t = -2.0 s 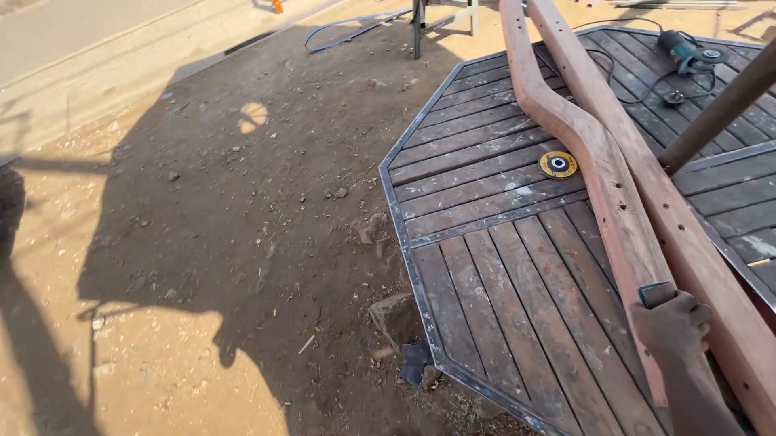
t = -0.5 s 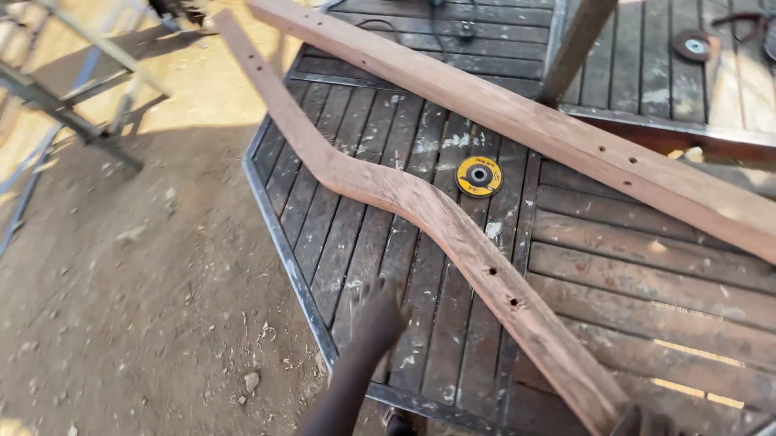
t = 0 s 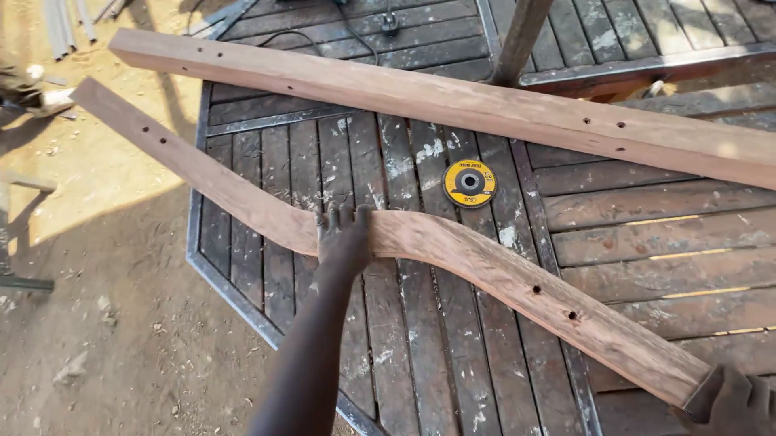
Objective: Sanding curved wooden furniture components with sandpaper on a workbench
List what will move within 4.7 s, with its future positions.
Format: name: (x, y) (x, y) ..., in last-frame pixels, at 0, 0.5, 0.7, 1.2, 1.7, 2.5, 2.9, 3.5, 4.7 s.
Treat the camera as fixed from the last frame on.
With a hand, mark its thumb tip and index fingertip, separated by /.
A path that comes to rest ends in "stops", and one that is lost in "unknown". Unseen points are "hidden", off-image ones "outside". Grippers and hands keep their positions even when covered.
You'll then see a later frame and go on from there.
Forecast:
curved wooden piece: (415, 235) (428, 258) (423, 298) (445, 331) (543, 351) (546, 350) (542, 350) (540, 346) (530, 346)
dark sanding block: (711, 394) (734, 375) (744, 336) (718, 273) outside outside (665, 328) outside (703, 361)
left hand: (368, 245)/(370, 211) (380, 284)/(364, 243) (386, 342)/(359, 304) (403, 393)/(364, 361) (533, 369)/(480, 353) (533, 349)/(488, 354) (526, 353)/(487, 350) (513, 350)/(486, 351) (506, 350)/(481, 352)
right hand: (675, 404)/(733, 365) (714, 378)/(739, 351) (719, 361)/(739, 299) (719, 289)/(718, 253) outside outside (622, 306)/(630, 303) (750, 303)/(763, 303) (725, 331)/(738, 313)

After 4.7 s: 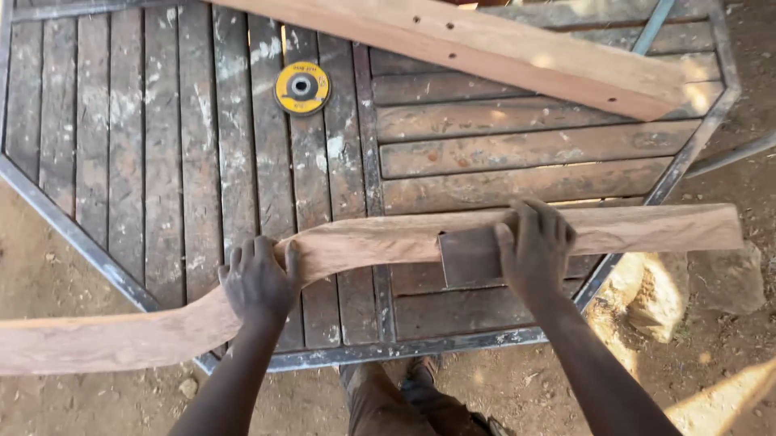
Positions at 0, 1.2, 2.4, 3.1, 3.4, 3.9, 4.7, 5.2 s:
curved wooden piece: (327, 247) (320, 247) (329, 243) (352, 242) (341, 243) (348, 243) (321, 249) (322, 252)
dark sanding block: (475, 256) (592, 241) (414, 238) (519, 242) (592, 242) (549, 251) (588, 252) (511, 258)
left hand: (296, 249)/(275, 252) (295, 246)/(275, 251) (298, 244)/(280, 251) (456, 232)/(442, 221) (459, 230)/(449, 220) (462, 225)/(451, 218) (469, 226)/(447, 219) (472, 221)/(445, 220)
right hand: (494, 226)/(509, 211) (567, 249)/(575, 235) (399, 258)/(393, 243) (506, 264)/(505, 248) (580, 260)/(583, 231) (537, 264)/(527, 247) (562, 259)/(564, 247) (459, 262)/(474, 240)

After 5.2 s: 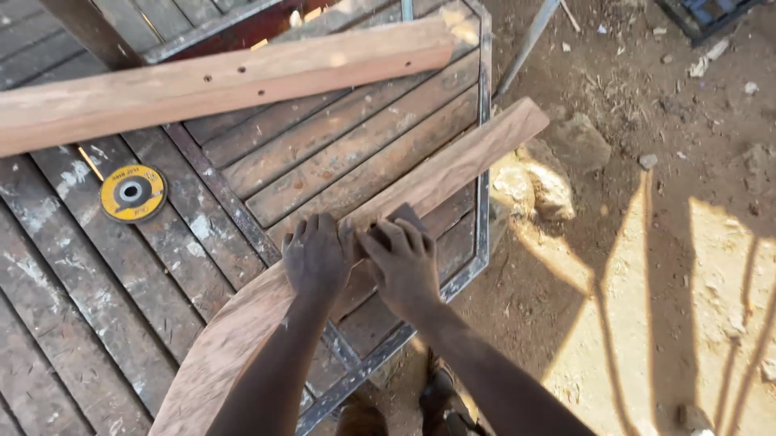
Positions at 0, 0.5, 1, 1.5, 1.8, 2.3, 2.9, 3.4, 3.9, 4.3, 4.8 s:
curved wooden piece: (230, 332) (244, 318) (243, 333) (241, 326) (244, 323) (244, 325) (250, 314) (245, 315) (250, 310) (243, 315) (241, 312)
dark sanding block: (398, 230) (404, 222) (396, 238) (453, 199) (448, 206) (423, 223) (509, 137) (475, 144) (483, 135) (456, 170) (489, 143)
right hand: (361, 260)/(361, 234) (415, 245)/(393, 226) (404, 261)/(383, 236) (450, 232)/(427, 215) (446, 237)/(426, 215) (428, 243)/(411, 224) (500, 159)/(494, 145) (462, 162)/(453, 150) (473, 149)/(470, 134) (460, 195)/(453, 176) (480, 160)/(467, 161)

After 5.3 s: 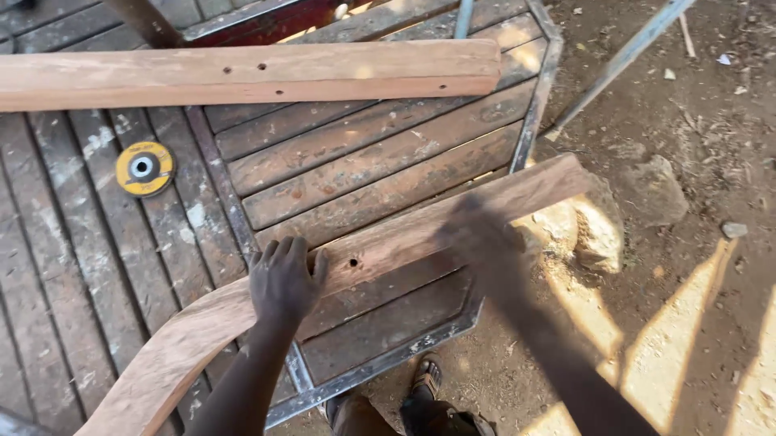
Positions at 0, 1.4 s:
dark sanding block: (467, 220) (552, 181)
right hand: (463, 245)/(463, 232) (522, 193)/(522, 169)

